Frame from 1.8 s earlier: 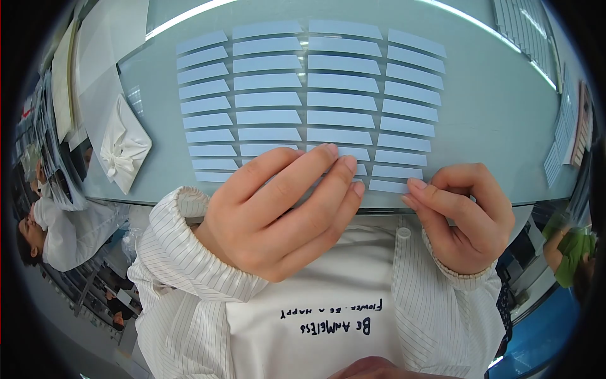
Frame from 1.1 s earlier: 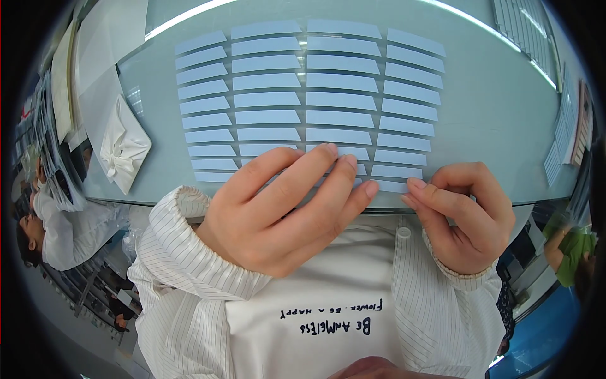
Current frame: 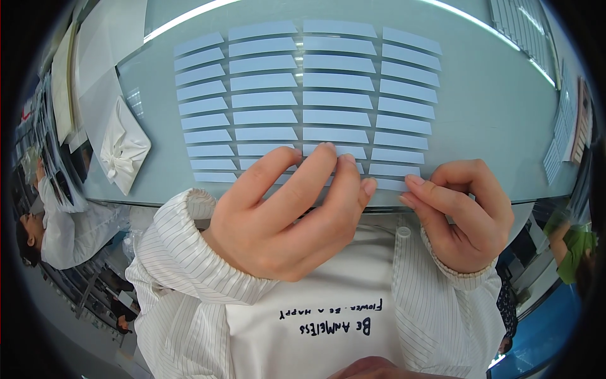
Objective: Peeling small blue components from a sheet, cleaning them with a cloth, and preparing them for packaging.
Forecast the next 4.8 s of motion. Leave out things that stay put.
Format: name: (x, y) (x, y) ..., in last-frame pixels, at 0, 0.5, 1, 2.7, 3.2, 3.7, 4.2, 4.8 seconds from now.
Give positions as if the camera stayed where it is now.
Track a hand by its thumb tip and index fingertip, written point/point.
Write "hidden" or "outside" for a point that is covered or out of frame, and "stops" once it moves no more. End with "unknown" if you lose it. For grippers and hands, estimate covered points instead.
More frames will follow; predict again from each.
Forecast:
clear sheet of light blue strips: (302, 101) (302, 101) (302, 101) (302, 101) (302, 101) (310, 88) (292, 33) (338, 65)
left hand: (327, 189)/(361, 179) (342, 190)/(354, 186) (352, 199)/(349, 187) (265, 195)/(264, 148) (277, 186)/(276, 138) (278, 184)/(276, 135) (213, 181)/(191, 139) (236, 179)/(208, 146)
right hand: (404, 198)/(413, 179) (405, 196)/(414, 177) (408, 194)/(421, 178) (486, 158)/(509, 100) (292, 44)/outside (280, 47)/(307, 14) outside (393, 47)/(395, 36)

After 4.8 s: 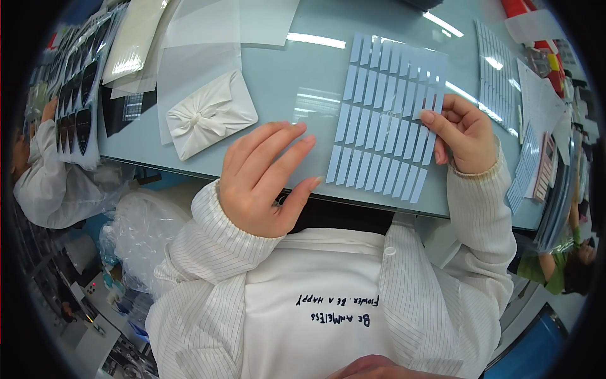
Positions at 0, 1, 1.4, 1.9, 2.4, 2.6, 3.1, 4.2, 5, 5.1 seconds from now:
transparent film sheet: hidden hidden hidden hidden hidden hidden (144, 27) (372, 103) (290, 206) (288, 205)
translucent white backing paper: hidden hidden hidden hidden hidden hidden (139, 27) (373, 104) (291, 218) (290, 218)
left hand: (304, 176)/(310, 141) (295, 186)/(305, 173) (296, 188)/(308, 172) (295, 182)/(307, 172) (258, 143)/(267, 126) (196, 75)/(197, 53) (142, 77)/(138, 58) (288, 191)/(304, 178) (323, 180)/(344, 134) (332, 176)/(347, 128)
right hand: (422, 115)/(421, 108) (431, 116)/(430, 98) (429, 117)/(430, 95) (432, 122)/(445, 91) (460, 115)/(467, 99) (459, 111)/(464, 104) (460, 108)/(462, 102) (432, 161)/(402, 129) (342, 216)/(322, 196) (341, 217)/(321, 196)

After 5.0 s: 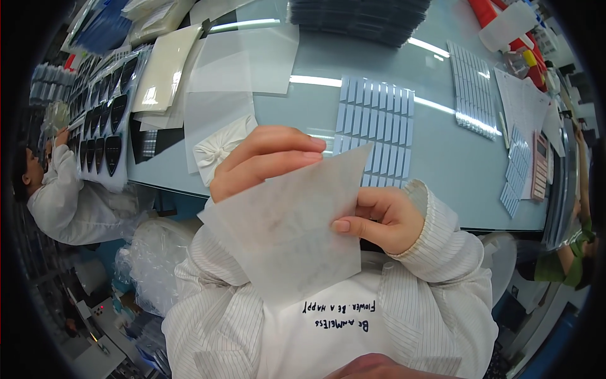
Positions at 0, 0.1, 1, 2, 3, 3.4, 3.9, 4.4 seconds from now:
knotted white cloth pad: (222, 148) (222, 148) (222, 148) (222, 148) (222, 148) (273, 228) (319, 227) (319, 226)
transparent film sheet: (292, 216) (291, 216) (317, 124) (382, 136) (419, 135) (411, 127) (410, 132) (408, 131)
translucent white backing paper: (292, 223) (291, 222) (305, 199) (296, 177) (248, 93) stops
left hand: (314, 191)/(323, 155) (320, 188)/(325, 151) (287, 207)/(294, 172) (310, 186)/(298, 158) (252, 191)/(242, 149) (260, 256)/(273, 231) (310, 240)/(318, 237) (309, 239)/(316, 237)
right hand: (337, 227)/(321, 213) (336, 228)/(320, 214) (367, 179)/(363, 170) (404, 167)/(404, 163) (454, 146)/(457, 148) (429, 150)/(434, 153) (435, 148)/(438, 151) (434, 148)/(438, 147)

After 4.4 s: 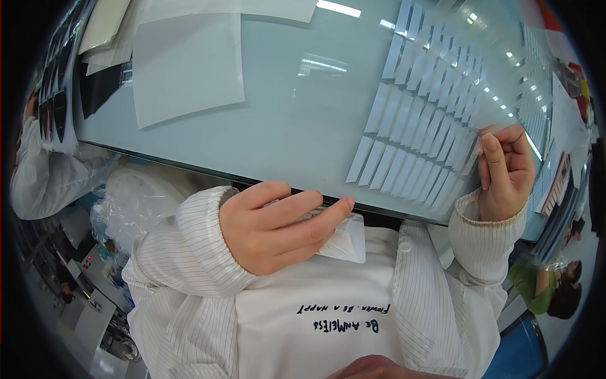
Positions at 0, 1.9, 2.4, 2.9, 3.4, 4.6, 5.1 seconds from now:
left hand: (306, 216)/(317, 218) (304, 211)/(315, 218) (305, 210)/(315, 219) (303, 209)/(315, 218) (301, 207)/(315, 216) (292, 204)/(305, 208) (300, 197)/(300, 209)

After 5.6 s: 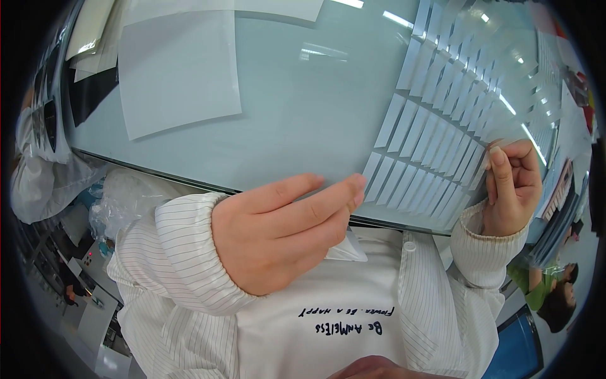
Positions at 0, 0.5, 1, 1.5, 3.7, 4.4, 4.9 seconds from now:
knotted white cloth pad: (345, 247) (350, 248) (351, 252) (351, 252) (347, 216) (442, 79) (417, 223)
transparent film sheet: (459, 114) (457, 112) (455, 111) (450, 112) (444, 122) (454, 127) (443, 120)
left hand: (313, 215)/(315, 219) (316, 227)/(320, 224) (317, 232)/(321, 224) (318, 231)/(321, 227) (325, 238)/(359, 230) (438, 71)/(474, 87) (386, 218)/(432, 212)
right hand: (495, 149)/(501, 150) (491, 152)/(499, 154) (488, 152)/(497, 155) (486, 153)/(496, 156) (479, 144)/(484, 146) (478, 143)/(479, 142) (469, 142)/(473, 137)

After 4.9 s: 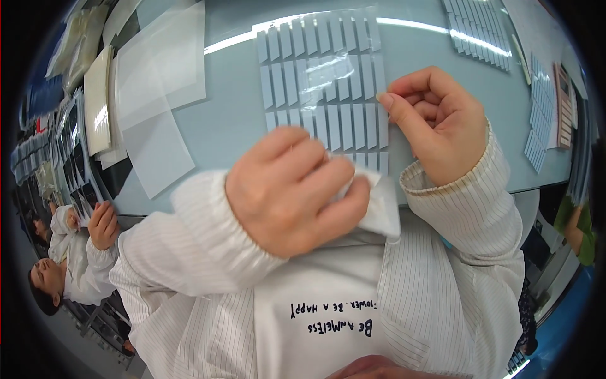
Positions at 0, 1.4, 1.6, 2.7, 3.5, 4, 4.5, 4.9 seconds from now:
knotted white cloth pad: (367, 199) (394, 70) (370, 189) (295, 189) (200, 154) stops
left hand: (320, 202)/(354, 183) (336, 72)/(369, 64) (326, 174)/(348, 158) (272, 191)/(284, 178) (316, 214)/(324, 182) (318, 207)/(326, 179) stops
right hand: (387, 103)/(394, 96) (440, 84)/(438, 61) (435, 84)/(436, 62) (416, 71)/(418, 48) (383, 41)/(373, 5) (385, 34)/(377, 3) (390, 26)/(384, 5) (383, 24)/(381, 18)

